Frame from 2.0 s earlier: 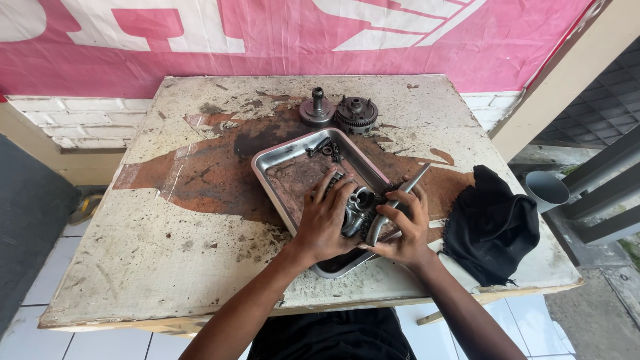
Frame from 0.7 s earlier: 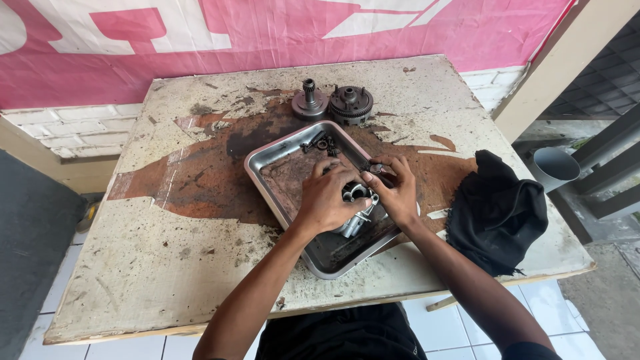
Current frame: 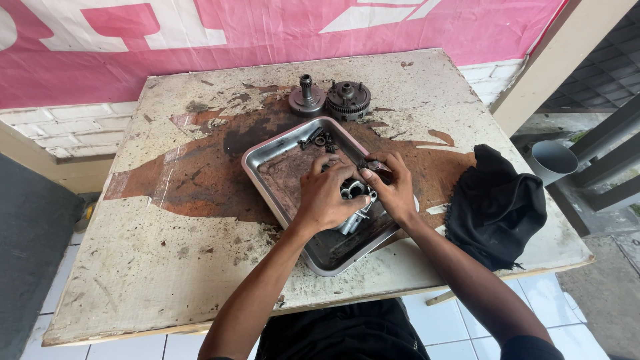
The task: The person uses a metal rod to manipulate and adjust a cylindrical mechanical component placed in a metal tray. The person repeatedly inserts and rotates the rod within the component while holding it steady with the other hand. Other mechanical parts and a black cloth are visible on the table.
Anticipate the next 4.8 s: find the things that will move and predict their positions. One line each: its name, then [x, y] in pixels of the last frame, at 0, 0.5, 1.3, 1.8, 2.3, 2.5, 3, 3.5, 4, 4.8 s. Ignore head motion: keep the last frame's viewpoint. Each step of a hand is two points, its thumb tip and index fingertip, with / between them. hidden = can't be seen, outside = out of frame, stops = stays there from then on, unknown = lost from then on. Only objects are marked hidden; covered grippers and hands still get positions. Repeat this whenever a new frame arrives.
curved metal rod tool: [379, 168] [380, 169] [380, 167] [378, 169] [379, 168] [378, 169] [378, 168] [377, 169] [379, 168] [405, 175]
left hand: [362, 200]/[360, 185] [361, 198]/[360, 183] [362, 197]/[362, 184] [360, 198]/[361, 185] [361, 199]/[360, 186] [360, 199]/[361, 185] [359, 195]/[361, 184] [361, 196]/[361, 186] [367, 192]/[362, 185] [370, 229]/[359, 163]
right hand: [362, 173]/[366, 159] [363, 172]/[365, 161] [363, 173]/[366, 159] [362, 174]/[364, 161] [362, 176]/[367, 158] [363, 175]/[367, 157] [362, 175]/[366, 158] [361, 176]/[364, 159] [362, 173]/[366, 157] [373, 223]/[382, 182]

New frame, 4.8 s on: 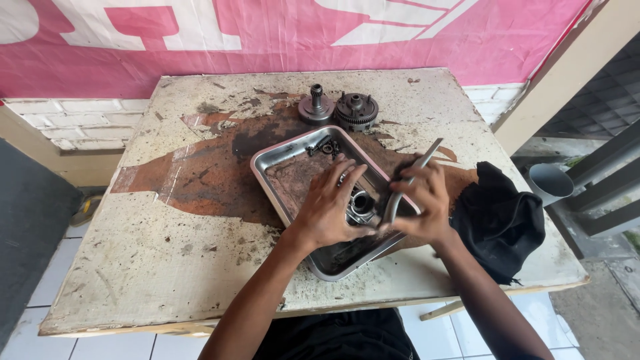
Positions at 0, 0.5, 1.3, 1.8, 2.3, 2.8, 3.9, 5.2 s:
curved metal rod tool: [410, 178] [417, 147] [402, 167] [399, 173] [386, 199] [385, 199] [392, 180] [396, 177]
left hand: [373, 231]/[365, 165] [358, 225]/[356, 184] [356, 222]/[356, 183] [356, 222]/[357, 186] [357, 221]/[361, 185] [357, 219]/[361, 184] [360, 218]/[360, 178] [356, 219]/[357, 181]
right hand: [377, 225]/[387, 184] [377, 199]/[389, 163] [381, 214]/[383, 184] [375, 221]/[379, 191] [364, 249]/[367, 221] [362, 248]/[368, 219] [369, 228]/[374, 196] [381, 210]/[389, 182]

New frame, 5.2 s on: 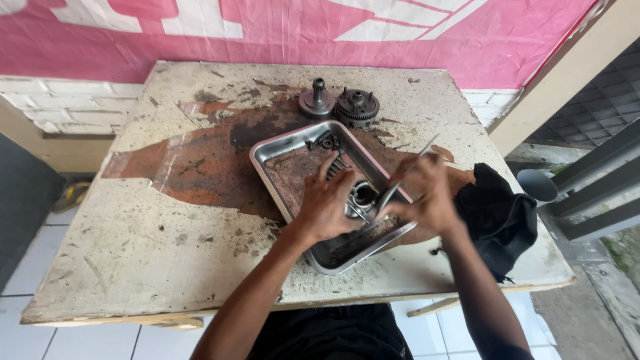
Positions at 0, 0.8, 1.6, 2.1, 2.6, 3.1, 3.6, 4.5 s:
curved metal rod tool: [402, 178] [410, 165] [399, 184] [398, 179] [399, 180] [405, 187] [389, 202] [400, 194]
left hand: [359, 219]/[361, 181] [370, 227]/[366, 188] unknown
right hand: [386, 210]/[394, 183] [385, 211]/[392, 177] [362, 233]/[378, 200] [362, 225]/[378, 193] [363, 227]/[378, 194] [364, 239]/[381, 196] [359, 257]/[368, 217] [362, 243]/[377, 203]

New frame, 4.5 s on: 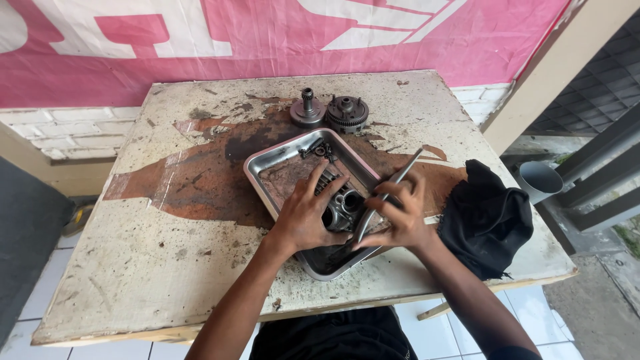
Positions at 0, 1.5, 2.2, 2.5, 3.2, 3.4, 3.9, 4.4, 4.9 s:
curved metal rod tool: [385, 194] [393, 182] stops
left hand: [347, 235]/[348, 174] [328, 217]/[349, 183] [328, 211]/[349, 180] [328, 191]/[348, 172] [356, 167]/[345, 189] [356, 167]/[358, 178] [330, 220]/[354, 177] [340, 197]/[355, 165] [355, 174]/[341, 194]
right hand: [351, 245]/[363, 205] [366, 233]/[375, 190] [365, 232]/[373, 190] [367, 233]/[375, 190] [366, 233]/[372, 191] [365, 234]/[373, 191] [364, 231]/[373, 189] [364, 231]/[373, 190] [359, 237]/[371, 194]

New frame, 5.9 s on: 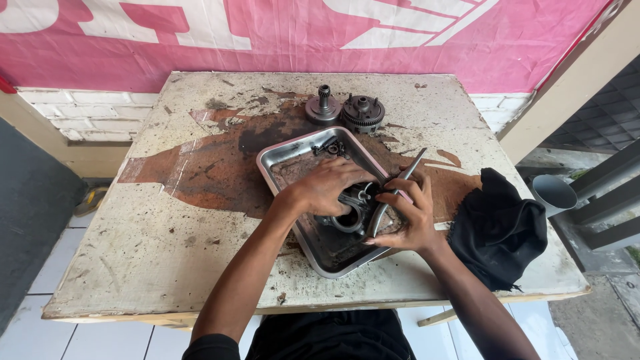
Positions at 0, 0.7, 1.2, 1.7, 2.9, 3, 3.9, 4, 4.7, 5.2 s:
curved metal rod tool: [394, 191] [400, 186] [400, 185] [397, 187] [403, 185] [403, 186] [410, 180] [398, 191] stops
right hand: [364, 243]/[376, 201] [369, 233]/[383, 192] [368, 232]/[382, 192] [367, 237]/[380, 195] [368, 232]/[386, 191] [367, 233]/[386, 192] [373, 227]/[393, 187] [360, 240]/[378, 199] [365, 234]/[381, 193] [364, 236]/[379, 196]

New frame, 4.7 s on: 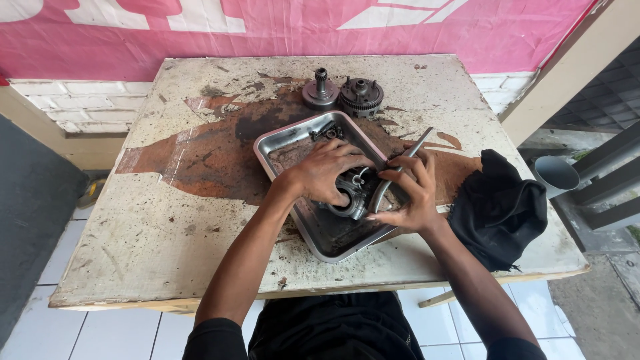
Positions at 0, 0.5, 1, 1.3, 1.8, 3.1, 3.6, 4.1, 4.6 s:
right hand: [363, 218]/[380, 176] [362, 220]/[378, 179] [359, 220]/[378, 177] [365, 208]/[387, 169] [369, 206]/[387, 168] stops

